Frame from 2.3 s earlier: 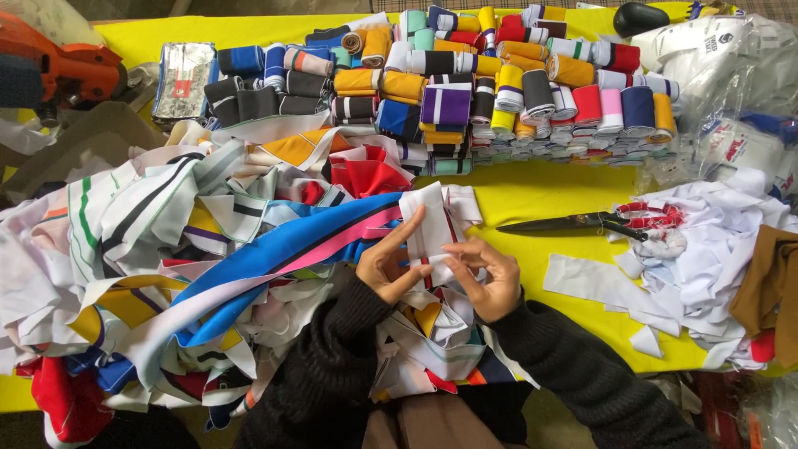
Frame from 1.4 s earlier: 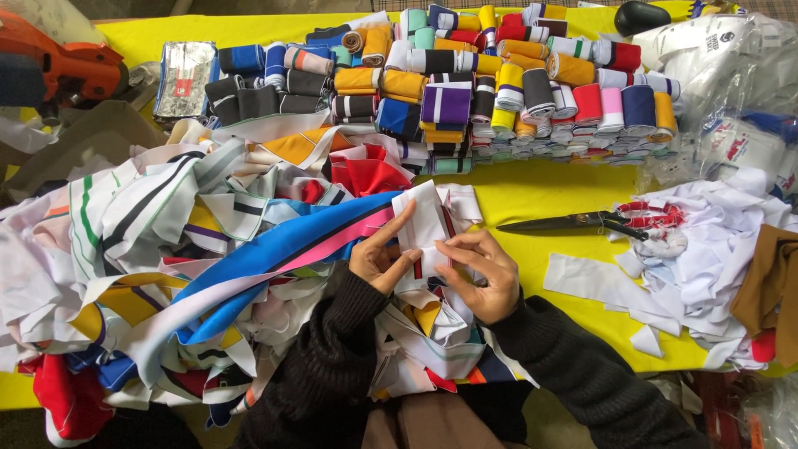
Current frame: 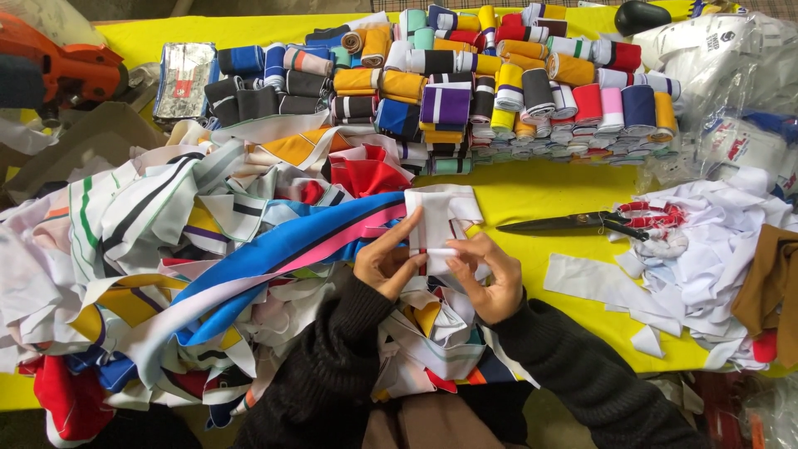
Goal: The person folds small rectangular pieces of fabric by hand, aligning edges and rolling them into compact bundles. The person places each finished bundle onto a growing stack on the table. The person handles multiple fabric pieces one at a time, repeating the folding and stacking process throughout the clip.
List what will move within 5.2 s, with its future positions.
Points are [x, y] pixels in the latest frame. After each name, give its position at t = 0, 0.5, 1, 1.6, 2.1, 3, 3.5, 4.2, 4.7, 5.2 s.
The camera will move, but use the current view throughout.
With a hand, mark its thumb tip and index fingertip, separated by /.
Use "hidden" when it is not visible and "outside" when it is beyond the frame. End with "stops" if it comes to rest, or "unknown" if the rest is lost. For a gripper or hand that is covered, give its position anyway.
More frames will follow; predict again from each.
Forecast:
left hand: [422, 257]/[417, 211] [414, 250]/[403, 203] [412, 227]/[419, 198] [431, 245]/[425, 200] [423, 238]/[417, 198] [424, 236]/[421, 202] [422, 241]/[425, 210] [423, 235]/[420, 197] [422, 239]/[418, 202] [426, 242]/[423, 204]
right hand: [449, 260]/[449, 244] [443, 271]/[431, 265] [437, 258]/[425, 255] [439, 232]/[434, 222] [440, 252]/[471, 195] [442, 246]/[450, 229] [441, 259]/[433, 256] [429, 258]/[466, 197] [415, 267]/[462, 196] [436, 259]/[430, 259]

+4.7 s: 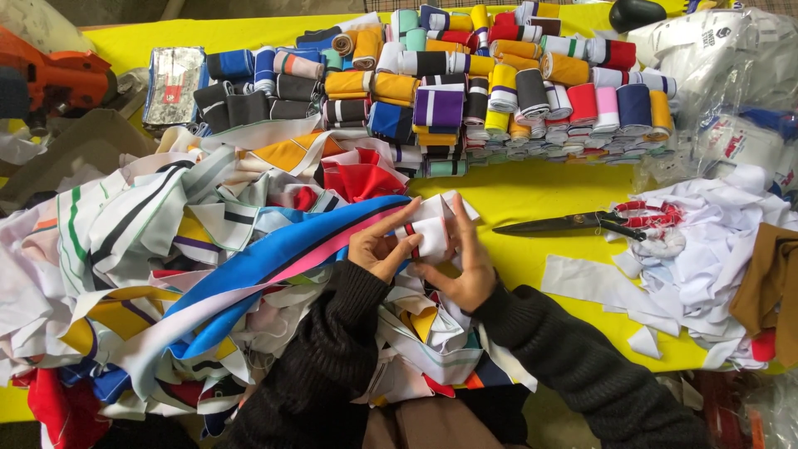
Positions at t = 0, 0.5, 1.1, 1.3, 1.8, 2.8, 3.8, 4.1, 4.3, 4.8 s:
left hand: [419, 238]/[414, 201] [423, 241]/[419, 203] [429, 245]/[425, 203] [428, 241]/[428, 206] [410, 232]/[407, 198] [405, 228]/[412, 201] [422, 245]/[413, 202] [414, 236]/[406, 195] [413, 236]/[405, 195] [405, 230]/[409, 200]
right hand: [412, 267]/[458, 195] [432, 258]/[426, 258] [446, 232]/[442, 228] [440, 237]/[441, 226] [419, 262]/[442, 198] [430, 264]/[423, 255] [442, 240]/[450, 219] [423, 265]/[448, 219] [432, 252]/[423, 252] [434, 265]/[429, 260]

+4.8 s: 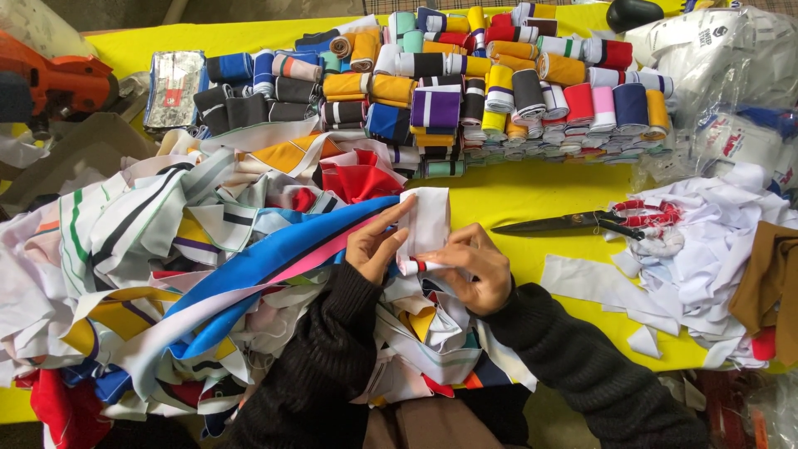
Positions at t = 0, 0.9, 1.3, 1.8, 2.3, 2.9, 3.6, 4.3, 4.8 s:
left hand: [404, 230]/[408, 201] [430, 249]/[418, 200] [424, 246]/[418, 202] [412, 232]/[424, 203] [415, 240]/[415, 203] [432, 246]/[428, 204] [413, 233]/[410, 200] [404, 232]/[411, 202] [432, 244]/[431, 202]
right hand: [433, 264]/[428, 260] [449, 234]/[457, 218] [444, 237]/[444, 235] [441, 238]/[436, 236] [429, 255]/[425, 244] [441, 236]/[451, 213] [425, 253]/[453, 203] [429, 262]/[422, 257] [442, 239]/[443, 221]

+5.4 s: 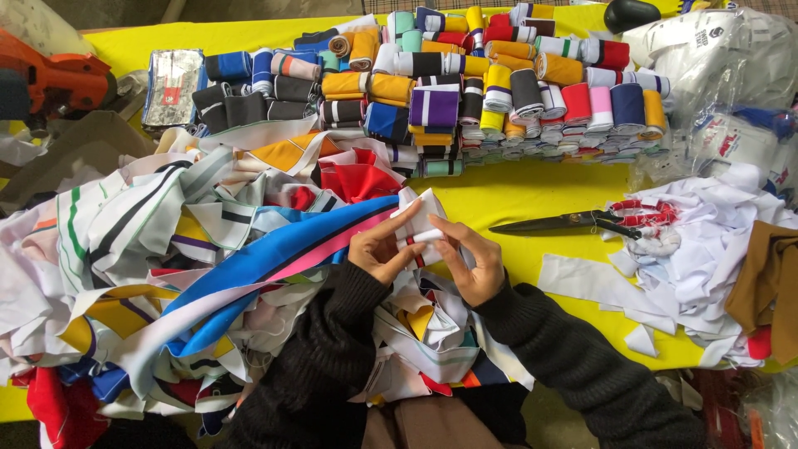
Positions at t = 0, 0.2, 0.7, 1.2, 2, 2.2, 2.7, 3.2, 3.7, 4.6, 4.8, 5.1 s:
left hand: [427, 245]/[416, 198] [430, 253]/[416, 200] [419, 237]/[410, 196] [406, 232]/[414, 204] [420, 229]/[415, 193] [418, 231]/[413, 197] [416, 236]/[413, 199] [436, 256]/[432, 200] [413, 235]/[409, 198] [418, 241]/[416, 197] [412, 244]/[423, 208] [436, 266]/[430, 211]
right hand: [438, 241]/[429, 217] [445, 239]/[431, 222] [417, 262]/[423, 227] [439, 254]/[430, 245] [412, 269]/[445, 198] [408, 272]/[441, 200] [423, 259]/[418, 257] [443, 243]/[431, 233] [402, 274]/[438, 195] [428, 260]/[422, 256] [433, 259]/[429, 252] [444, 242]/[439, 234]

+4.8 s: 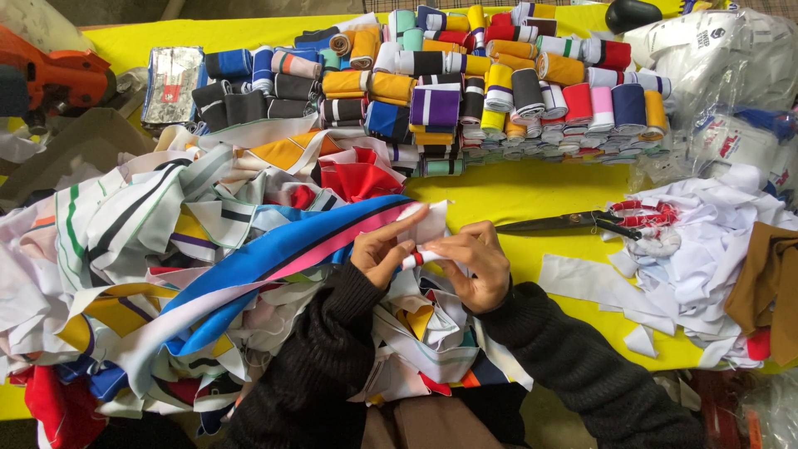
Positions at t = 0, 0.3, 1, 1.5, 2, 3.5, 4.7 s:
left hand: [412, 243]/[423, 207] [436, 266]/[430, 210] [419, 241]/[419, 207] [420, 235]/[417, 197] [416, 235]/[413, 197] [426, 240]/[422, 227] [430, 241]/[417, 211]
right hand: [433, 258]/[429, 252] [445, 242]/[439, 234] [443, 241]/[454, 215] [408, 271]/[446, 200] [428, 259]/[422, 253] [437, 243]/[438, 235] [432, 243]/[434, 225]

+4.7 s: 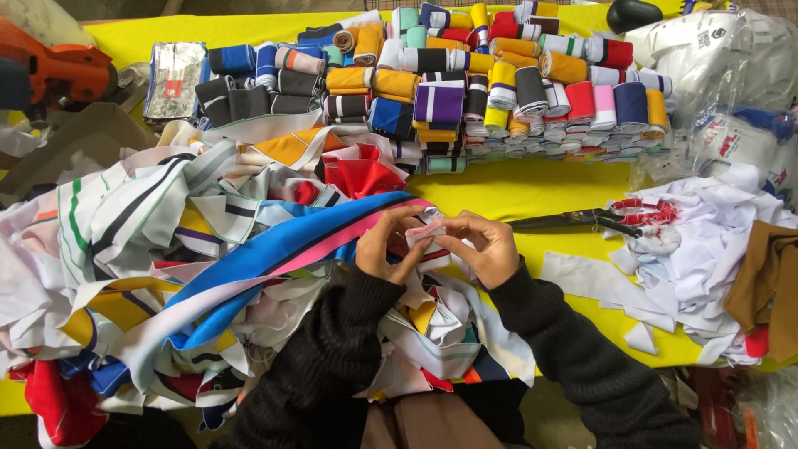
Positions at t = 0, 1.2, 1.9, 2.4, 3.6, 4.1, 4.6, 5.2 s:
white fabric strip with red stripe: [425, 232] [389, 103] [404, 101] stops
blue fabric strip with pink and black stripes: [279, 253] [279, 253] [286, 248] [380, 206] [397, 207] [407, 207] [419, 211] [396, 216]
left hand: [431, 239]/[419, 209] [395, 218]/[385, 201] [380, 207]/[376, 191] [382, 209]/[383, 187] [435, 226]/[442, 220] [467, 263]/[458, 253] [463, 262]/[449, 265] [423, 222]/[423, 189]
right hand: [433, 241]/[435, 223] [398, 85]/[396, 83] [423, 226]/[419, 199] [545, 180]/[548, 167] [480, 222]/[478, 181] [482, 199]/[468, 179] [500, 193]/[522, 155] [434, 246]/[460, 210]

